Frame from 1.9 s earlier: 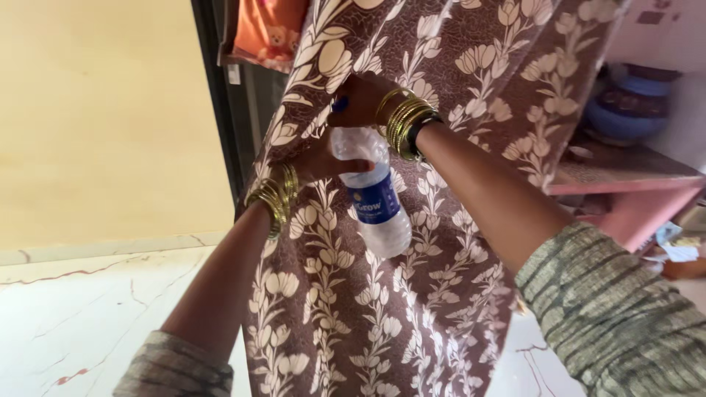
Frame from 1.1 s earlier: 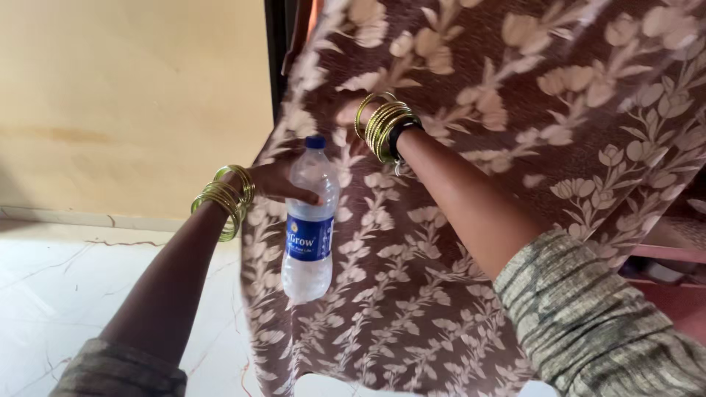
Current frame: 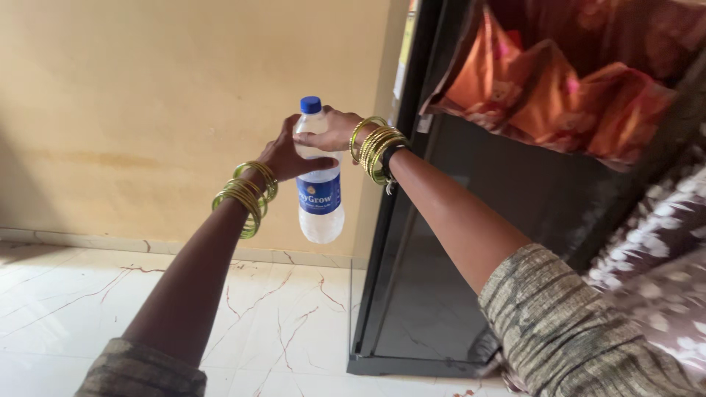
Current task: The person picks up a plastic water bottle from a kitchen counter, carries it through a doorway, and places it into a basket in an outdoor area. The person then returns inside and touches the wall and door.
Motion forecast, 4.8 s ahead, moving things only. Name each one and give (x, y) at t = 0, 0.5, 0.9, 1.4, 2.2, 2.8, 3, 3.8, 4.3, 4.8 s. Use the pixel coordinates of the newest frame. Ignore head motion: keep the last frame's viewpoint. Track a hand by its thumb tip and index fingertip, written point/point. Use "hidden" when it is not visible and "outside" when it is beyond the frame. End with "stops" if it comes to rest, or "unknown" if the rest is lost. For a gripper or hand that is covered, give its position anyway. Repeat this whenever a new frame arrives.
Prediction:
clear plastic water bottle with blue label and cap: (318, 179) (283, 146) (260, 135) (192, 116) (145, 100) (133, 91) (121, 81) (69, 88) (28, 86) outside
left hand: (331, 167)/(299, 116) (293, 133)/(261, 91) (269, 117)/(246, 84) (193, 104)/(188, 69) (144, 88)/(134, 61) (132, 82)/(122, 59) (118, 72)/(112, 46) (65, 82)/(60, 58) (25, 77)/(19, 56) outside
right hand: (294, 140)/(314, 120) (256, 85)/(275, 84) (234, 84)/(254, 83) (154, 69)/(186, 72) (110, 60)/(147, 66) (98, 57)/(133, 66) (84, 46)/(124, 56) (26, 57)/(65, 63) outside/(27, 61) outside

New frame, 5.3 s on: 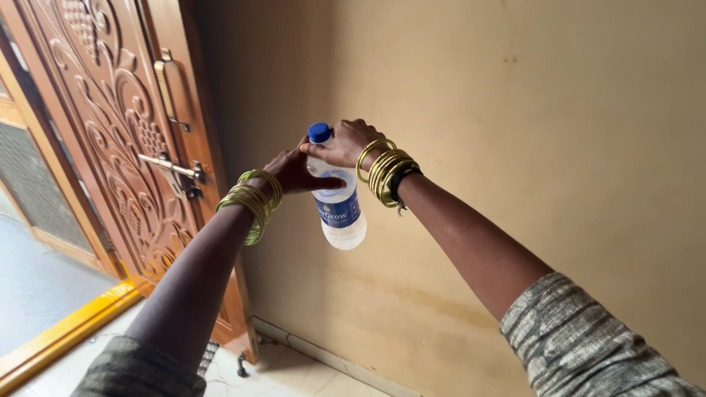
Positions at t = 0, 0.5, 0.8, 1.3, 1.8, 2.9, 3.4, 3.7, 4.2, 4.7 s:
clear plastic water bottle with blue label and cap: (335, 193) (267, 162) (255, 162) (206, 160) (142, 149) (68, 107) (34, 107) (16, 104) (3, 102) outside
left hand: (340, 187)/(323, 143) (271, 155)/(258, 110) (255, 154)/(242, 104) (161, 128)/(157, 101) (107, 93)/(112, 85) (70, 95)/(72, 70) (34, 97)/(29, 66) (22, 91)/(18, 68) (7, 89)/outside outside
right hand: (302, 151)/(333, 151) (237, 120)/(265, 116) (231, 118)/(255, 111) (171, 109)/(199, 106) (109, 94)/(143, 95) (39, 82)/(86, 65) (7, 83)/(47, 59) outside/(21, 58) (4, 67)/(14, 51) (40, 74)/(30, 45)

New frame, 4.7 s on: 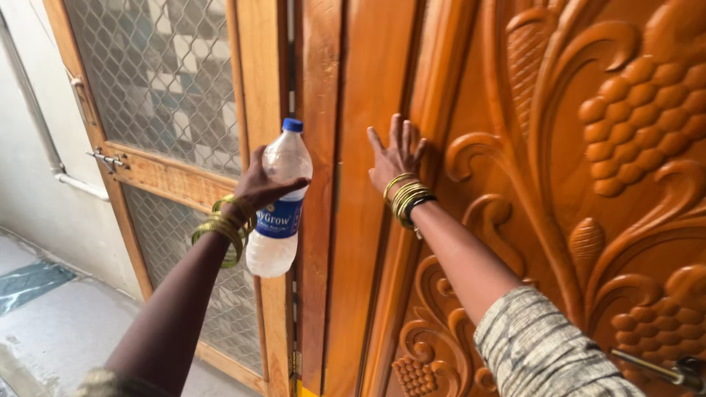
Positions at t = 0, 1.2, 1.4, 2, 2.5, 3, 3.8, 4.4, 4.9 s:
clear plastic water bottle with blue label and cap: (280, 203) (229, 154) (228, 145) (183, 127) (154, 140) (145, 138) (103, 145) (5, 196) outside
left hand: (305, 185)/(268, 146) (246, 136)/(218, 105) (240, 127)/(212, 98) (193, 110)/(177, 82) (162, 125)/(154, 98) (150, 126)/(141, 101) (110, 137)/(98, 111) (16, 205)/outside outside
right hand: (375, 173)/(373, 127) (275, 133)/(263, 104) (269, 126)/(257, 97) (227, 116)/(224, 87) (215, 126)/(224, 87) (178, 124)/(172, 101) (122, 123)/(116, 113) (30, 185)/(26, 173) outside

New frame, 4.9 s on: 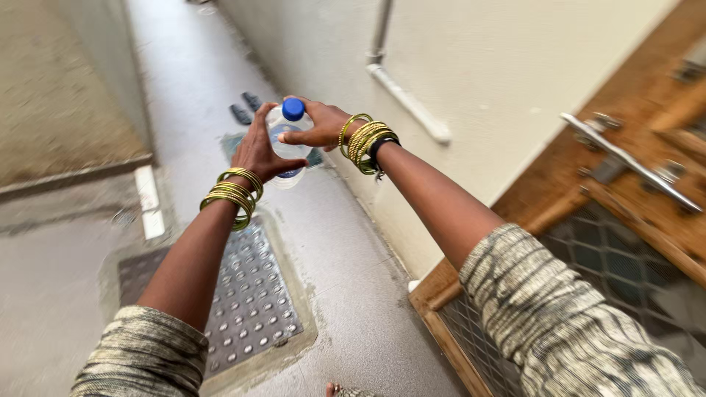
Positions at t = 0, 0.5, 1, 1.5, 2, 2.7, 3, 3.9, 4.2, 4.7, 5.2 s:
clear plastic water bottle with blue label and cap: (289, 146) (161, 172) outside outside outside outside outside outside outside outside outside
left hand: (304, 169)/(273, 106) (187, 190)/(125, 144) (23, 187)/outside outside outside outside outside outside outside outside outside
right hand: (282, 141)/(287, 105) (147, 172)/(140, 144) outside outside outside outside outside outside outside outside outside

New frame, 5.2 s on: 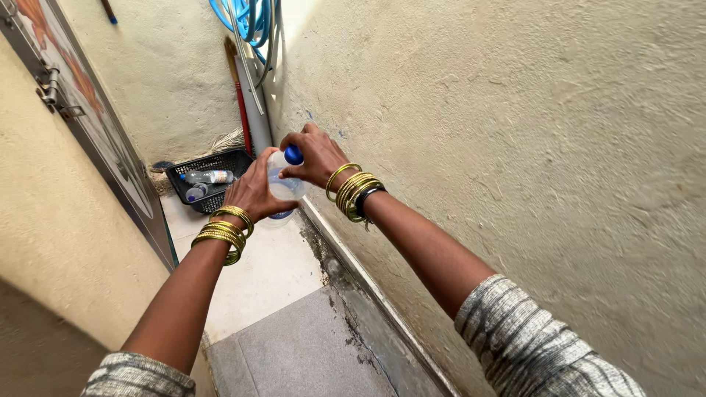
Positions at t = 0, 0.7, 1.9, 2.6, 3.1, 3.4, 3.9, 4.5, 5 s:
clear plastic water bottle with blue label and cap: (286, 184) (253, 111) (196, 59) (176, 45) (193, 58) (193, 74) (203, 132) (204, 160) (202, 163)
left hand: (295, 209)/(275, 151) (270, 139)/(252, 89) (209, 87)/(187, 50) (188, 67)/(174, 38) (191, 78)/(188, 56) (184, 98)/(182, 86) (191, 156)/(189, 148) (193, 181)/(190, 174) (191, 182)/(189, 177)
right hand: (282, 179)/(287, 150) (259, 105)/(259, 89) (196, 57)/(193, 46) (177, 41)/(176, 31) (190, 51)/(187, 43) (195, 77)/(193, 71) (208, 135)/(207, 131) (208, 162)/(206, 159) (205, 165)/(202, 162)

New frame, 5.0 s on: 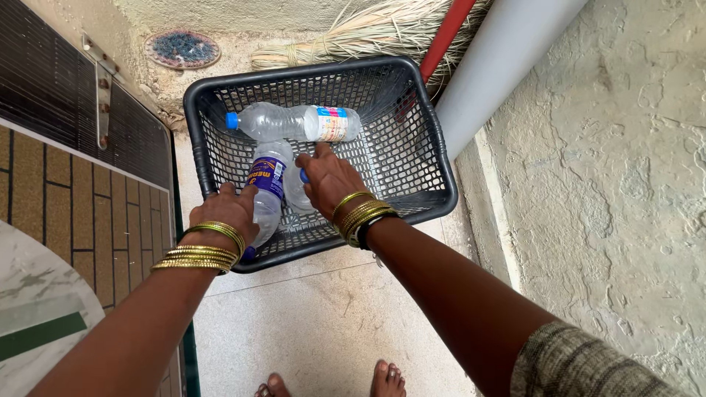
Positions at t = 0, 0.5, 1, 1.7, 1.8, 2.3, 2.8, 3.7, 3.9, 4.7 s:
clear plastic water bottle with blue label and cap: (299, 186) (303, 152) (343, 133) (397, 145) (400, 147) (451, 154) (451, 154) hidden hidden hidden
left hand: (253, 230)/(251, 190) (249, 211)/(246, 175) (267, 211)/(259, 178) (293, 190)/(298, 164) (293, 193)/(301, 165) (318, 66)/(335, 26) unknown
right hand: (309, 186)/(300, 163) (315, 177)/(304, 150) (329, 183)/(322, 160) (382, 184)/(376, 168) (389, 185)/(382, 170) (456, 86)/(440, 60) unknown

